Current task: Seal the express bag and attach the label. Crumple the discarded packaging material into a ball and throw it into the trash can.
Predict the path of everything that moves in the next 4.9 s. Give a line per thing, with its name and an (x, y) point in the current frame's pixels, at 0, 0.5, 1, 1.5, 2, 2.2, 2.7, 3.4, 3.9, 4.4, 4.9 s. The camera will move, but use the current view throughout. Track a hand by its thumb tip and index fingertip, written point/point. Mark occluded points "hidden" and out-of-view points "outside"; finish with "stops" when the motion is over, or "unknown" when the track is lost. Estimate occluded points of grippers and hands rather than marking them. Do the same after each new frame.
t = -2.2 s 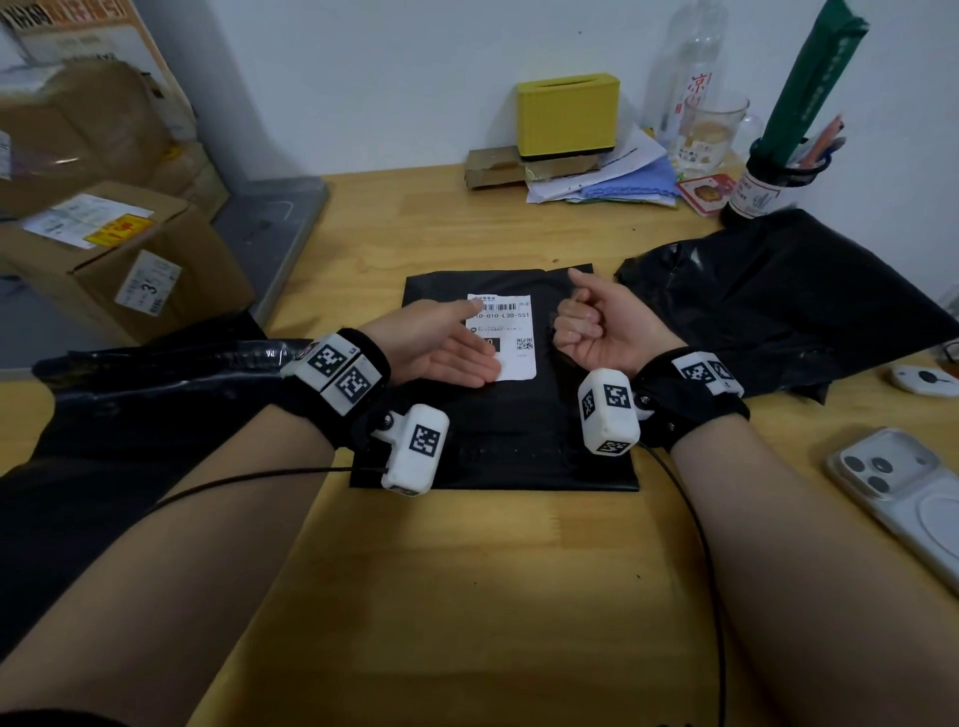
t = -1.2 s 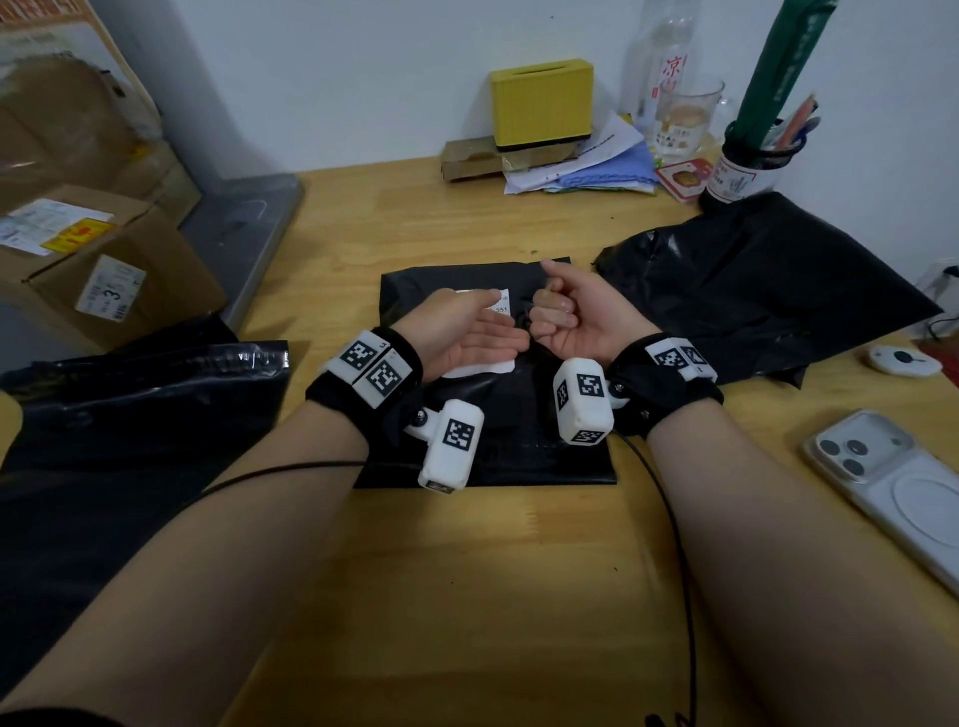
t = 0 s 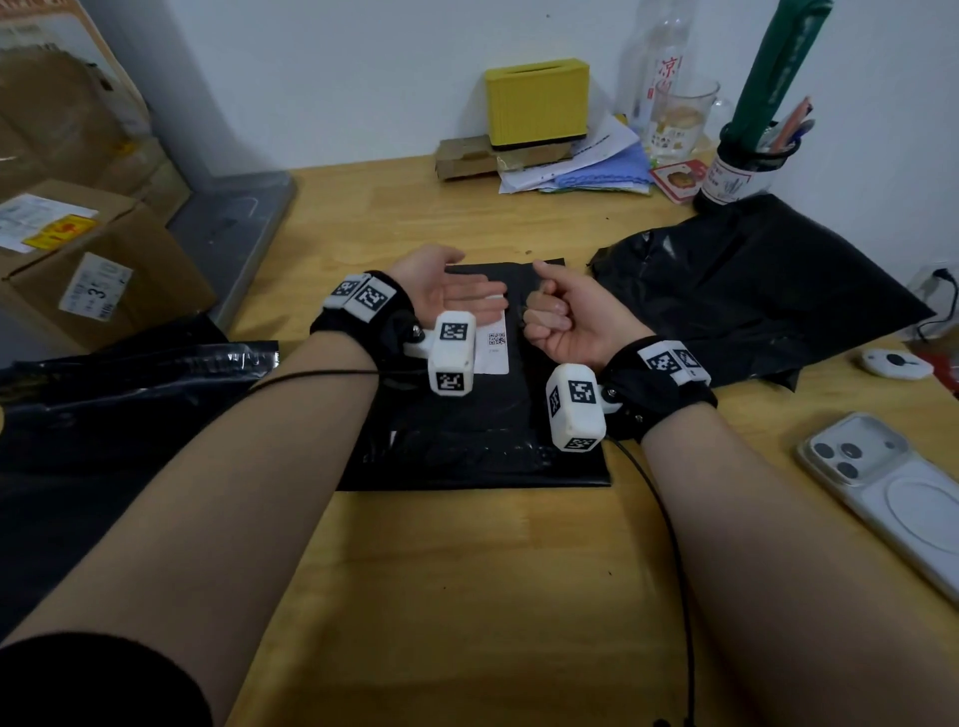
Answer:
large black plastic packaging scrap: (754, 286) (754, 286) (754, 286) (754, 286) (754, 286) (754, 286) (771, 267) (731, 260) (512, 253) (519, 293) (526, 253)
left hand: (466, 259)/(488, 288) (461, 253)/(487, 289) (465, 320)/(487, 356) (483, 335)/(504, 354) (497, 394)/(492, 382) (503, 380)/(493, 369) (487, 337)/(485, 333) (499, 369)/(488, 351) (492, 283)/(503, 272) (470, 287)/(489, 291) (500, 308)/(510, 325)
right hand: (531, 267)/(554, 290) (530, 266)/(551, 289) (532, 258)/(549, 282) (473, 310)/(466, 335) (468, 326)/(457, 342) (482, 318)/(470, 335) (605, 280)/(621, 287) (627, 294)/(653, 299) (516, 316)/(516, 289) (513, 321)/(517, 332) (513, 292)/(522, 299)

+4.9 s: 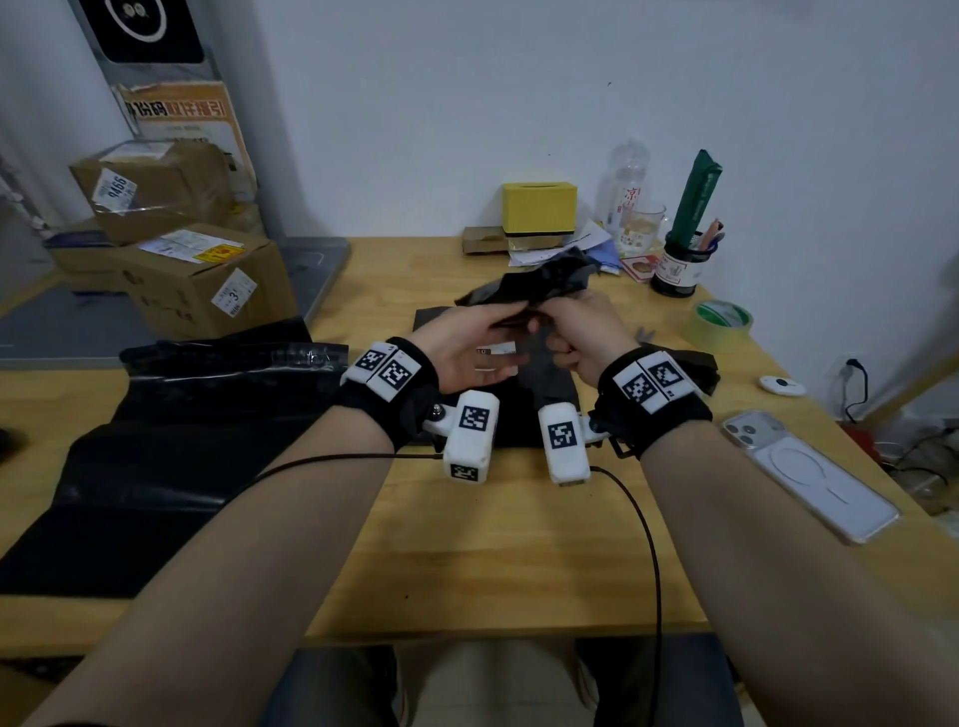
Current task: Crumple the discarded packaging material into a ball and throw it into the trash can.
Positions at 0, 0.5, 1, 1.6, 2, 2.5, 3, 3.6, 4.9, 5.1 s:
large black plastic packaging scrap: (536, 292) (494, 290) (502, 318) (484, 315) (511, 320) (517, 327) (530, 326) (529, 327) (509, 335) (509, 336)
small black plastic strip: (685, 366) (685, 366) (685, 366) (685, 366) (685, 366) (685, 366) (685, 366) (685, 366) (693, 346) (705, 349)
left hand: (528, 307)/(531, 324) (489, 303)/(477, 292) (476, 345)/(482, 330) (473, 343)/(487, 325) (464, 292)/(478, 323) (516, 330)/(511, 336) (544, 319)/(530, 324) (533, 335)/(525, 336) (516, 346)/(510, 348) (516, 347)/(510, 347)
right hand: (534, 304)/(539, 308) (504, 340)/(518, 352) (534, 287)/(534, 300) (492, 327)/(494, 318) (533, 330)/(524, 314) (524, 324)/(550, 320) (547, 327)/(548, 320) (620, 304)/(625, 350) (642, 353)/(651, 369) (651, 329)/(661, 358)

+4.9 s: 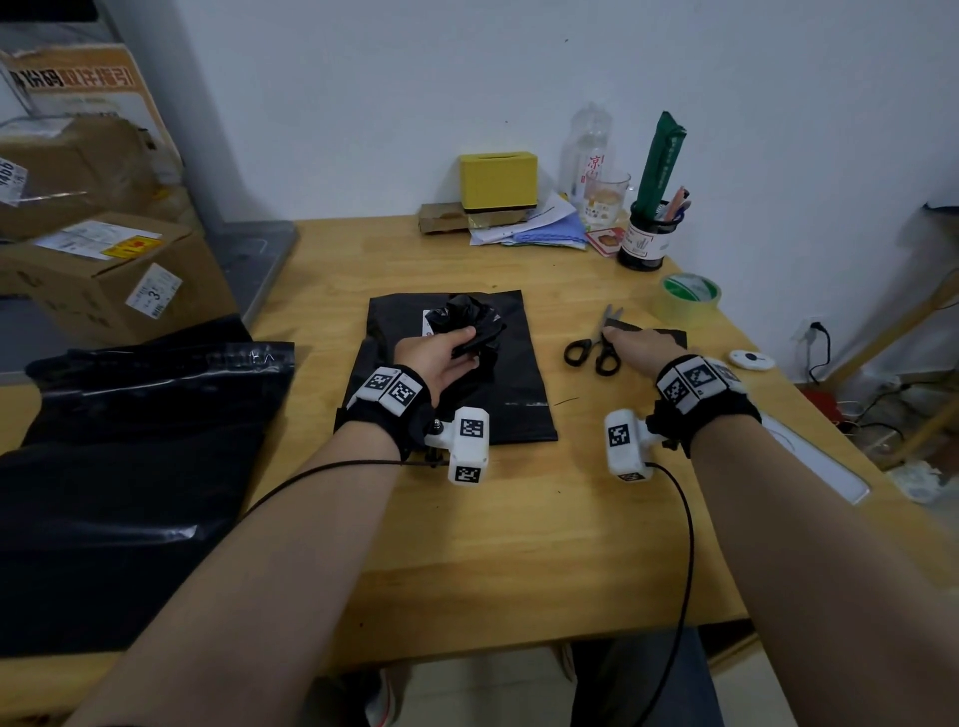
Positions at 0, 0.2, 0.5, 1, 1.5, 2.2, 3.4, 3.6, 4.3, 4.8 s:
large black plastic packaging scrap: (469, 322) (469, 323) (470, 324) (470, 321) (424, 310) (459, 317) (464, 399) (494, 453) (836, 717) outside
small black plastic strip: (659, 334) (672, 337) (665, 337) (589, 296) (409, 351) (397, 404) hidden hidden hidden hidden
left hand: (476, 335)/(470, 337) (476, 336)/(470, 337) (476, 335)/(470, 336) (479, 332)/(472, 334) (444, 332)/(443, 332) (454, 342)/(459, 356) (434, 426)/(437, 413) (459, 462)/(461, 452) (740, 671)/(788, 690) outside
right hand: (609, 334)/(620, 350) (619, 309)/(630, 337) (609, 313)/(601, 342) (598, 280)/(585, 285) (482, 276)/(465, 298) (455, 326)/(472, 327) (482, 416)/(476, 410) (504, 472)/(499, 472) (775, 708)/(807, 723) outside

